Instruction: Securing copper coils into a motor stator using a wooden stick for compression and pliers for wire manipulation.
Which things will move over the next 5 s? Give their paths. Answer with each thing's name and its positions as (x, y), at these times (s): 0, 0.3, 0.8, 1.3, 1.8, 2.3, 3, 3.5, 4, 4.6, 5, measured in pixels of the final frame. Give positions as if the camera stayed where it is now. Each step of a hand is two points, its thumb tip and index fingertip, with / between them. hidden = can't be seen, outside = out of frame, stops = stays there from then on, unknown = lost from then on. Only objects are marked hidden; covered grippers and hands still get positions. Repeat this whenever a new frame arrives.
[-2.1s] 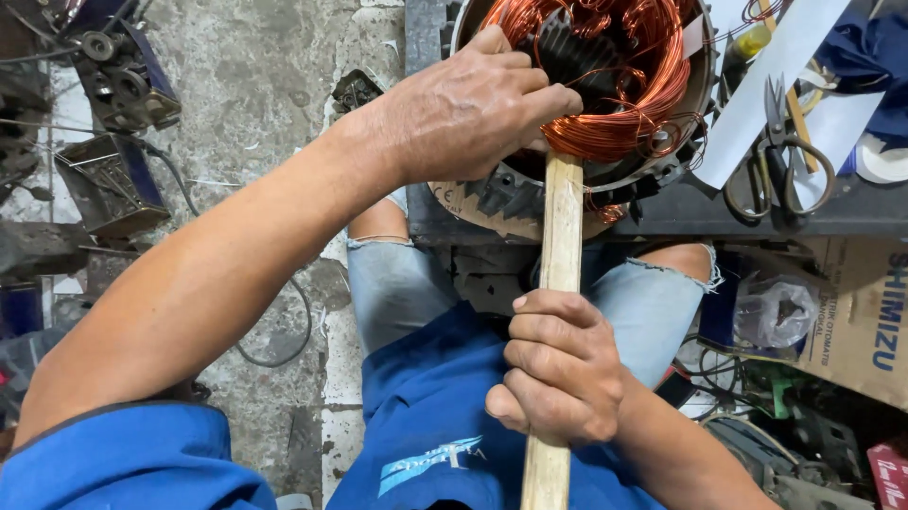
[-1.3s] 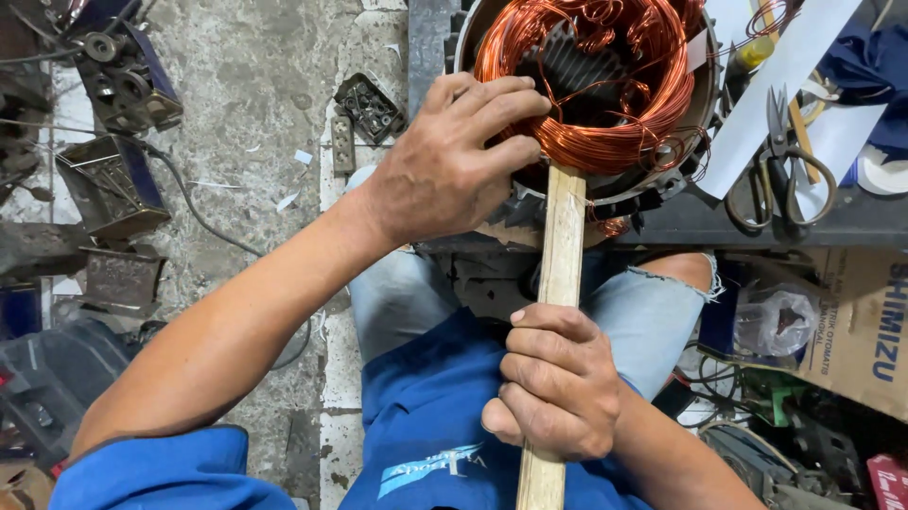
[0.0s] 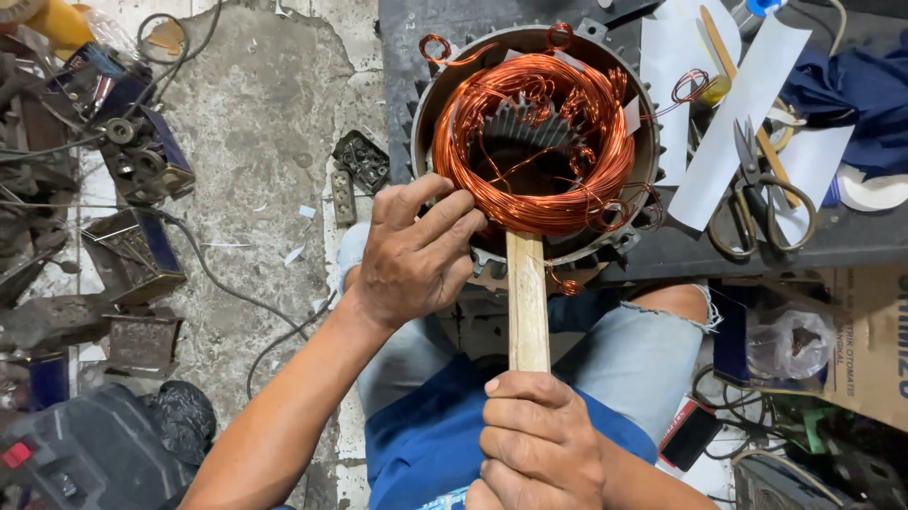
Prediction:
wide flat wooden stick: (529, 371) (532, 376) (535, 391) (522, 398) (519, 404) (526, 396) (524, 394) (593, 380) (763, 269) (645, 278) (644, 274)
left hand: (463, 236)/(484, 212) (477, 212)/(477, 210) (505, 195)/(519, 190) (517, 213)/(514, 193) (472, 226)/(491, 218) (485, 225)/(487, 220) (504, 213)/(502, 190) (504, 219)/(504, 198) (506, 218)/(506, 199) (499, 213)/(501, 198) (503, 210)/(505, 198)
right hand: (484, 462)/(492, 465) (480, 470)/(495, 474) (476, 496)/(494, 472) (456, 476)/(476, 459) (455, 467)/(476, 459) (459, 475)/(484, 462) (454, 484)/(482, 464) outside (826, 239)/(810, 242) (642, 164)/(650, 143) (624, 308)/(599, 294)

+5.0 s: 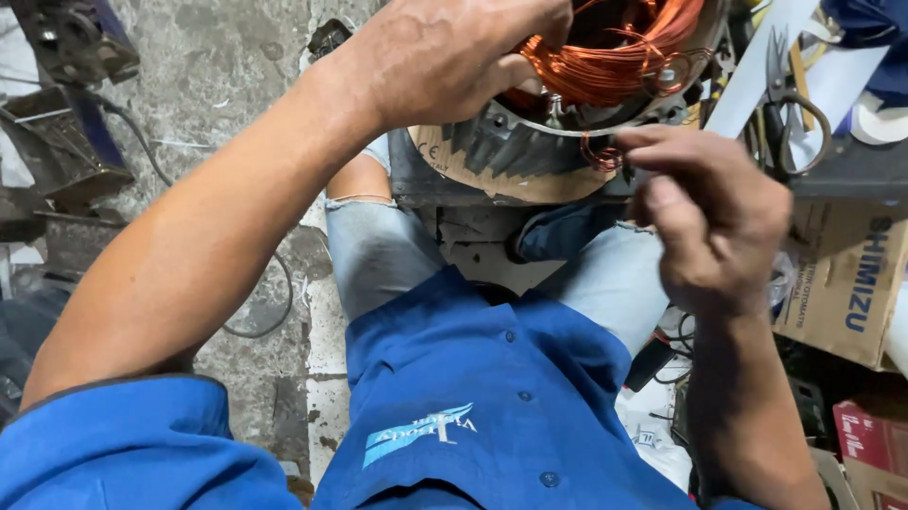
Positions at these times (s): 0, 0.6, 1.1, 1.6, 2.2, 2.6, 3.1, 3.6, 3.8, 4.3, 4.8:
wide flat wooden stick: (659, 170) (682, 132) stops
left hand: (529, 64)/(539, 38) (526, 89)/(539, 44) (493, 50)/(518, 44) (508, 147)/(530, 78) (499, 159)/(521, 78) (509, 148)/(513, 79) (523, 135)/(519, 86) (513, 107)/(520, 87) (504, 109)/(518, 89) (495, 115)/(504, 103) (555, 91)/(502, 107)
right hand: (662, 174)/(634, 160) (578, 202)/(556, 173) (588, 201)/(556, 119) (592, 203)/(563, 178) (584, 200)/(535, 109) (580, 202)/(545, 152) (562, 96)/(582, 71) (570, 121)/(554, 30) (580, 115)/(555, 68) (592, 110)/(554, 52) (797, 105)/(793, 78)

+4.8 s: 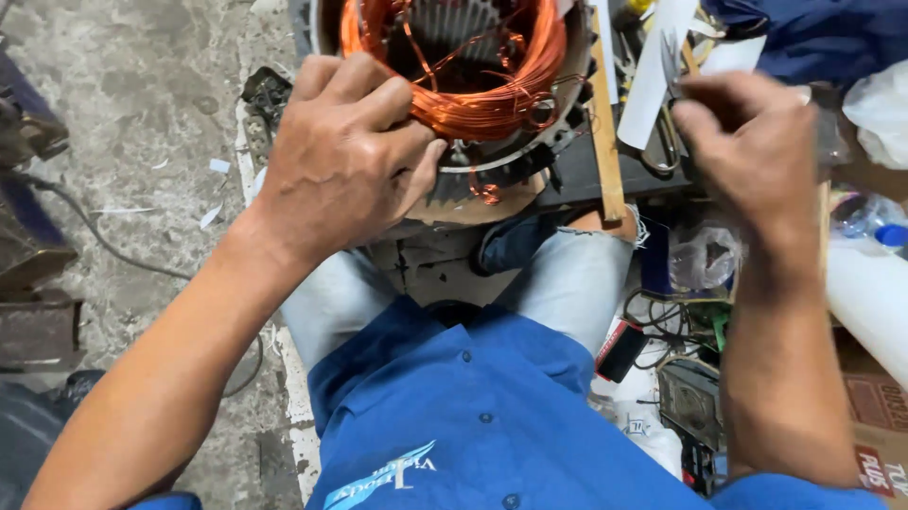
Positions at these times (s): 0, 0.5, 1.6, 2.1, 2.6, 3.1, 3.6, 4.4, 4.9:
thin bamboo stick: (690, 60) (690, 60) hidden hidden (673, 207) (636, 327) (621, 307) (622, 310) (598, 336)
left hand: (448, 131)/(401, 152) (454, 187)/(433, 132) (450, 180)/(423, 152) (453, 180)/(429, 146) (423, 166)/(417, 158) (423, 160)/(413, 155) (410, 103)/(422, 91) (426, 101)/(442, 89) (442, 131)/(455, 92)
right hand: (683, 107)/(676, 83) (655, 147)/(656, 134) unknown

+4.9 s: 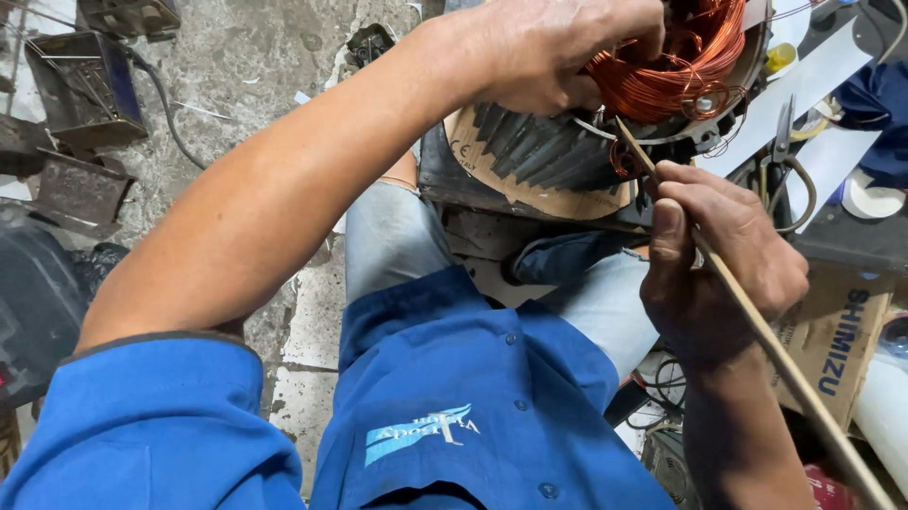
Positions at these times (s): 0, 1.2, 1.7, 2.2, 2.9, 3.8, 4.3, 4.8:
thin bamboo stick: (738, 297) (729, 315) (677, 313) (713, 308) (747, 301) (827, 176) (785, 234) (776, 291)
left hand: (596, 94)/(636, 53) (596, 93)/(637, 66) (561, 85)/(584, 87) (568, 102)/(590, 119) (617, 55)/(646, 57) (592, 90)/(634, 65) (577, 95)/(640, 70) (576, 95)/(628, 76)
right hand: (670, 201)/(662, 190) (665, 188)/(653, 187) (636, 199)/(631, 191) (646, 199)/(640, 186) (672, 214)/(667, 204) (891, 178)/(875, 157) (753, 229)/(778, 232) (690, 217)/(695, 215)

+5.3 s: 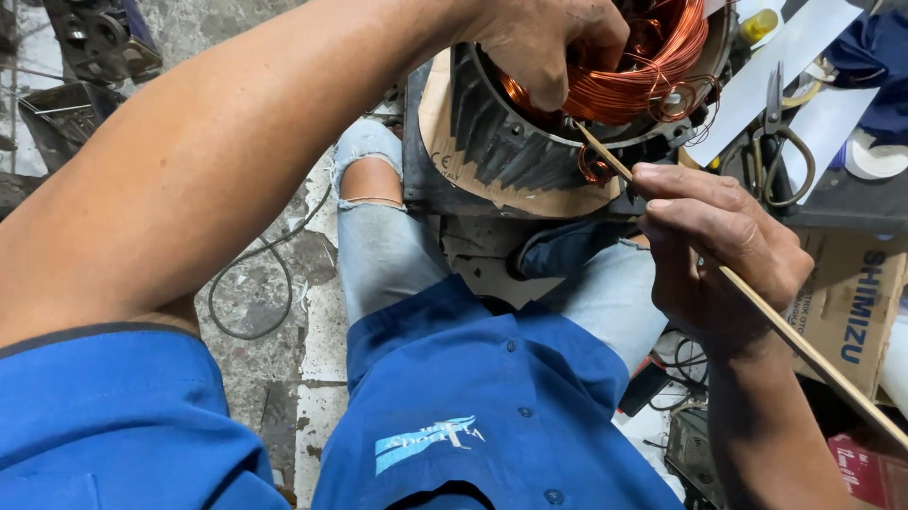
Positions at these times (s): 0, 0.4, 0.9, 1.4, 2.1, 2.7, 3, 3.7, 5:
thin bamboo stick: (738, 283) (747, 291) (752, 280) (750, 295) (748, 300) (681, 306) (705, 308) (746, 300) (746, 279)
left hand: (545, 102)/(589, 90) (546, 100)/(593, 82) (547, 106)/(596, 77) (545, 104)/(591, 80) (549, 115)/(593, 83) (546, 118)/(594, 91) (544, 119)/(605, 85) (541, 122)/(600, 82) (534, 116)/(581, 96)
right hand: (649, 218)/(652, 211) (655, 217)/(657, 214) (659, 212)/(660, 208) (661, 224)/(656, 217) (657, 222)/(652, 216) (613, 205)/(610, 203) (614, 204)/(619, 203) (639, 240)/(630, 199) (662, 232)/(621, 213)

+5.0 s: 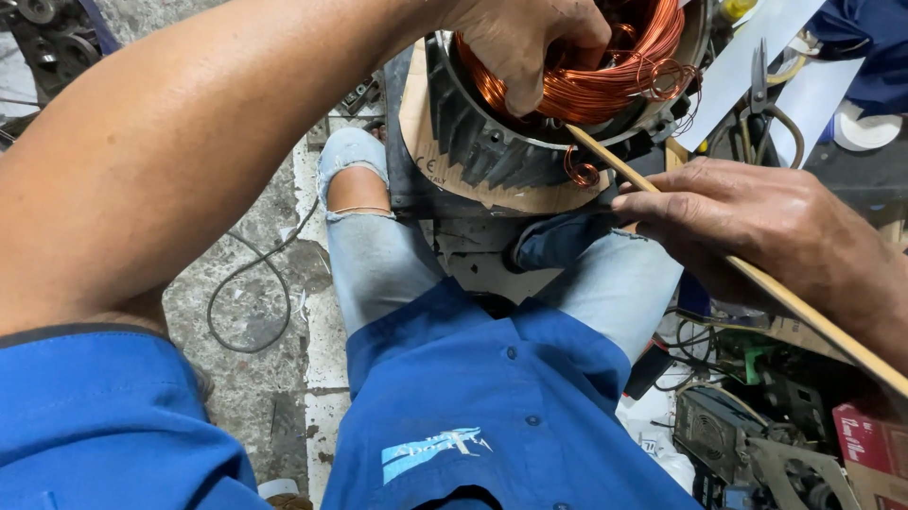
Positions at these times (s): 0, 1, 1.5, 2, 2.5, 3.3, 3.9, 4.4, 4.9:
thin bamboo stick: (745, 269) (708, 200) (687, 167) (666, 157) (664, 166) (636, 162) (620, 159) (640, 163) (624, 174)
left hand: (520, 112)/(566, 89) (522, 110)/(564, 88) (523, 114)/(569, 94) (525, 117)/(570, 98) (525, 116)/(575, 94) (526, 121)/(571, 95) (515, 108)/(557, 89) (527, 90)/(576, 80) (523, 96)/(552, 88)
right hand: (657, 226)/(614, 209) (675, 212)/(633, 161) (709, 176)/(662, 153) (718, 184)/(659, 122) (695, 193)/(655, 135) (695, 203)/(641, 133) (676, 217)/(619, 142) (640, 180)/(612, 150) (656, 210)/(610, 145)

